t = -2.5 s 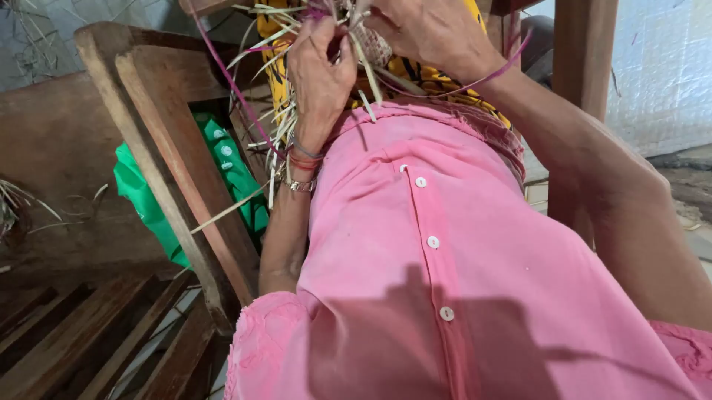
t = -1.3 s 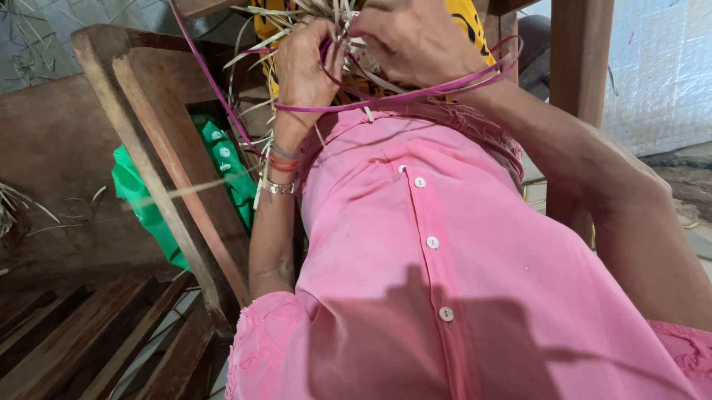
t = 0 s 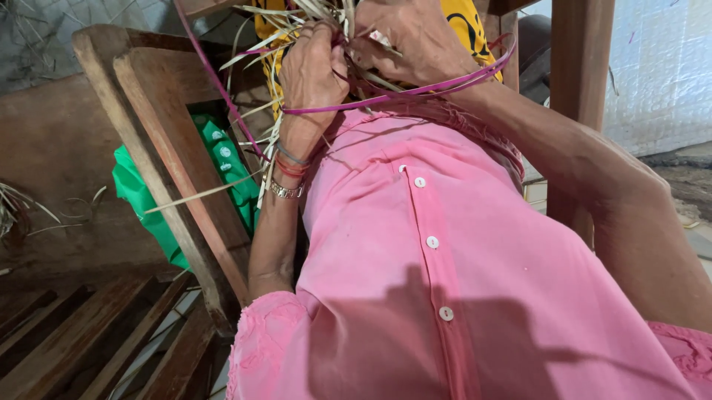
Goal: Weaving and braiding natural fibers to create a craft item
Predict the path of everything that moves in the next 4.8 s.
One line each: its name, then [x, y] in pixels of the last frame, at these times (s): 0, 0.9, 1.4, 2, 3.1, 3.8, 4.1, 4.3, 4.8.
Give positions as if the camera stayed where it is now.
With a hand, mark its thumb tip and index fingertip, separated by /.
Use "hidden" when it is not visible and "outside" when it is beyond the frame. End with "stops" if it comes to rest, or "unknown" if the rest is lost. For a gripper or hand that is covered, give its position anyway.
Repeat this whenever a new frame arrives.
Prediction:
left hand: [337, 52]/[332, 37] [329, 51]/[332, 41] [344, 46]/[340, 39] [337, 49]/[336, 33] [343, 44]/[341, 34] [349, 42]/[345, 41] [360, 51]/[357, 43] [351, 49]/[347, 46] [336, 48]/[342, 36]
right hand: [362, 37]/[361, 45] [359, 47]/[361, 47] [367, 48]/[378, 47] [359, 17]/[365, 22] [368, 32]/[352, 25] [353, 72]/[349, 64] [336, 101]/[329, 85] [365, 51]/[333, 38] [346, 53]/[347, 51]

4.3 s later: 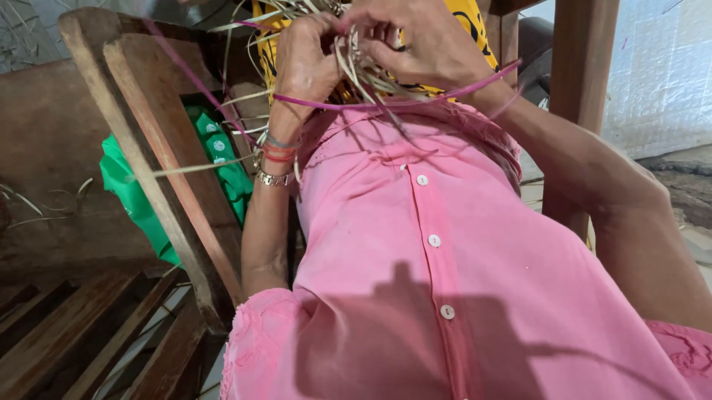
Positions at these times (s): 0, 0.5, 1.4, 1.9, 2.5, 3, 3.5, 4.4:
left hand: [354, 43]/[350, 39] [339, 41]/[346, 28] [343, 40]/[347, 32] [345, 42]/[348, 47] [350, 36]/[350, 39] [350, 37]/[351, 41] [339, 38]/[344, 36] [339, 43]/[347, 31]
right hand: [371, 44]/[340, 30] [351, 46]/[351, 44] [353, 40]/[354, 31] [343, 37]/[331, 28] [345, 40]/[347, 42] [358, 38]/[355, 36] [362, 30]/[350, 22] [374, 42]/[373, 44]

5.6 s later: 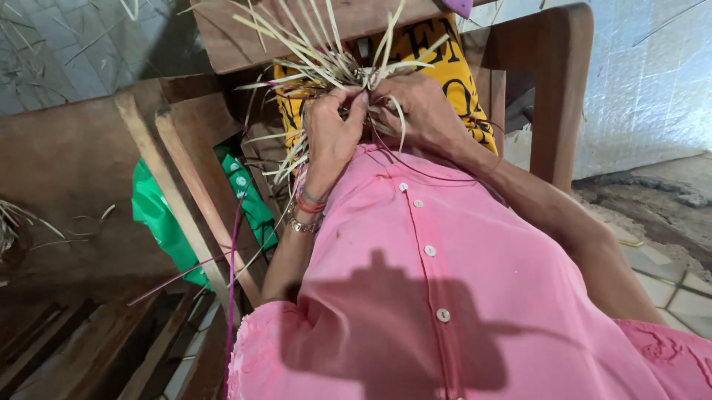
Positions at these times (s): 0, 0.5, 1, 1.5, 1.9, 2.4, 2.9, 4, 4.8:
cream and magenta woven fiber piece with loose strands: [369, 89] [376, 71] [379, 63] [379, 51] [379, 51] [384, 61] [387, 51] [380, 52] [376, 57]
left hand: [363, 96]/[361, 90] [361, 101]/[362, 89] [372, 79]/[371, 78] [363, 79]/[365, 68] [369, 69]/[369, 69] [370, 69]/[370, 67] [372, 70]/[372, 72] [364, 87]/[354, 87] [359, 85]/[362, 78]
right hand: [373, 105]/[376, 106] [377, 93]/[377, 101] [398, 21]/[391, 21] [373, 86]/[376, 70] [374, 58]/[378, 53] [423, 18]/[406, 50] [383, 57]/[380, 49] [383, 72]/[366, 63] [377, 58]/[375, 62]

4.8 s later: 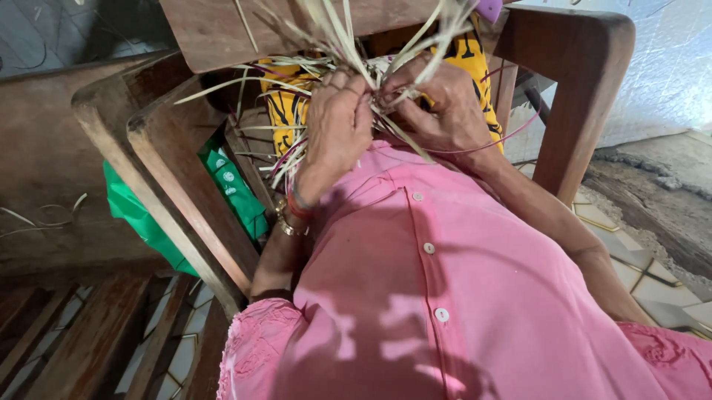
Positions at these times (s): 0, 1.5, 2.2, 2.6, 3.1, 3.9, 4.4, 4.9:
left hand: [363, 102]/[367, 93] [381, 89]/[381, 91] [366, 97]/[361, 109] [371, 93]/[378, 83] [375, 87]/[374, 80] [372, 94]/[374, 91] [373, 90]/[371, 100] [357, 99]/[359, 104]
right hand: [389, 91]/[385, 91] [464, 34]/[440, 52] [388, 124]/[385, 101] [394, 86]/[392, 82] [402, 86]/[393, 83] [398, 79]/[395, 77] [387, 123]/[377, 119] [373, 93]/[375, 79]

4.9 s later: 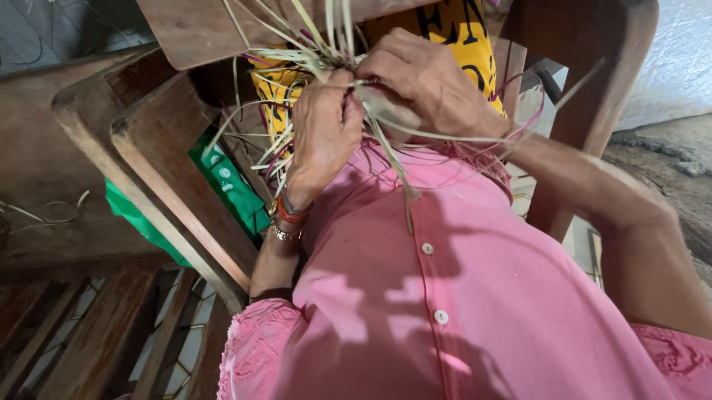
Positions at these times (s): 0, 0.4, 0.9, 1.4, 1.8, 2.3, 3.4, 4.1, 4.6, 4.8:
cream and magenta woven fiber piece with loose strands: [362, 73] [332, 94] [332, 105] [341, 98] [350, 94] [337, 95] [338, 98] [351, 75] [332, 80] [340, 77]
left hand: [348, 96]/[351, 103] [338, 116]/[331, 134] [324, 119]/[331, 126] [333, 122]/[339, 117] [344, 119]/[342, 106] [335, 116]/[339, 122] [340, 131]/[341, 124] [342, 112]/[356, 96] [328, 106]/[331, 115] [336, 106]/[339, 101]
right hand: [360, 95]/[363, 78] [332, 97]/[338, 100] [339, 128]/[348, 135] [345, 130]/[333, 112] [357, 119]/[339, 129] [334, 129]/[348, 99] [345, 105]/[350, 105] [350, 92]/[362, 86] [327, 97]/[335, 90] [334, 102]/[344, 93]

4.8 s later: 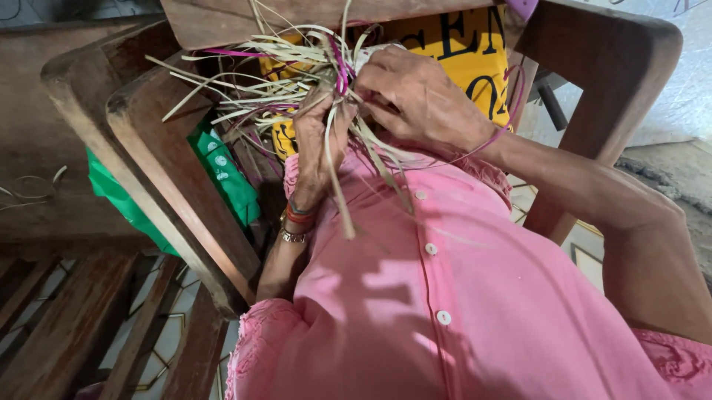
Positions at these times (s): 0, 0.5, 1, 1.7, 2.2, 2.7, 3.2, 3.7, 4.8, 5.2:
cream and magenta woven fiber piece with loose strands: [360, 76] [378, 75] [364, 65] [352, 99] [346, 123] [369, 108] [360, 110] [348, 101] [354, 101] [354, 114]
left hand: [350, 104]/[354, 100] [357, 99]/[361, 94] [362, 92]/[350, 76] [351, 126]/[339, 105] [346, 140]/[342, 128] [350, 136]/[330, 109] [362, 128]/[357, 120] [350, 121]/[353, 113] [342, 133]/[351, 120] [343, 131]/[357, 127]
right hand: [355, 102]/[367, 94] [393, 153]/[397, 178] [378, 80]/[362, 84] [361, 120]/[362, 75] [353, 161]/[359, 119] [365, 140]/[380, 97] [365, 131]/[368, 93] [351, 117]/[351, 110] [356, 123]/[341, 114] [358, 135]/[358, 137]

